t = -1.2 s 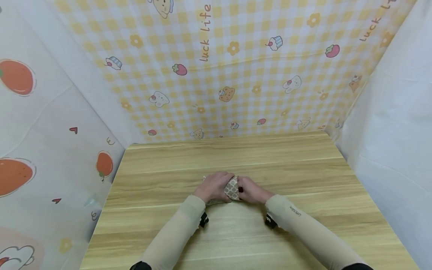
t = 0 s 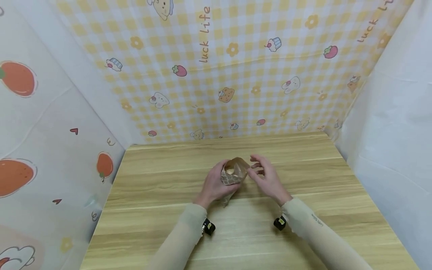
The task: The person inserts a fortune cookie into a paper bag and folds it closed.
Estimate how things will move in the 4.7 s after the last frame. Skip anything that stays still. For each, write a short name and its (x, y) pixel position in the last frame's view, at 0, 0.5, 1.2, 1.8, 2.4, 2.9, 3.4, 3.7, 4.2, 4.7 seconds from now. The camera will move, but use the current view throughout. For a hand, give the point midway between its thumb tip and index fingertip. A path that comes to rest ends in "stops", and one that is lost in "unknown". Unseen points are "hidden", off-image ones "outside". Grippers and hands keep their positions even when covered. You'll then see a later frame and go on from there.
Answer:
patterned brown paper bag: (232, 178) (238, 177) (236, 183) (238, 187) (240, 195) stops
right hand: (246, 164) (241, 169) (239, 174) (239, 175) (240, 175) (244, 174) (247, 173) (248, 174) (246, 174) (244, 175)

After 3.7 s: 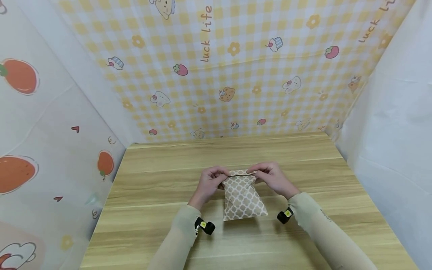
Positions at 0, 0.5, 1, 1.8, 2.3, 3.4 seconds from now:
right hand: (248, 173) (246, 174) (245, 174) (233, 178) (234, 181) (245, 181)

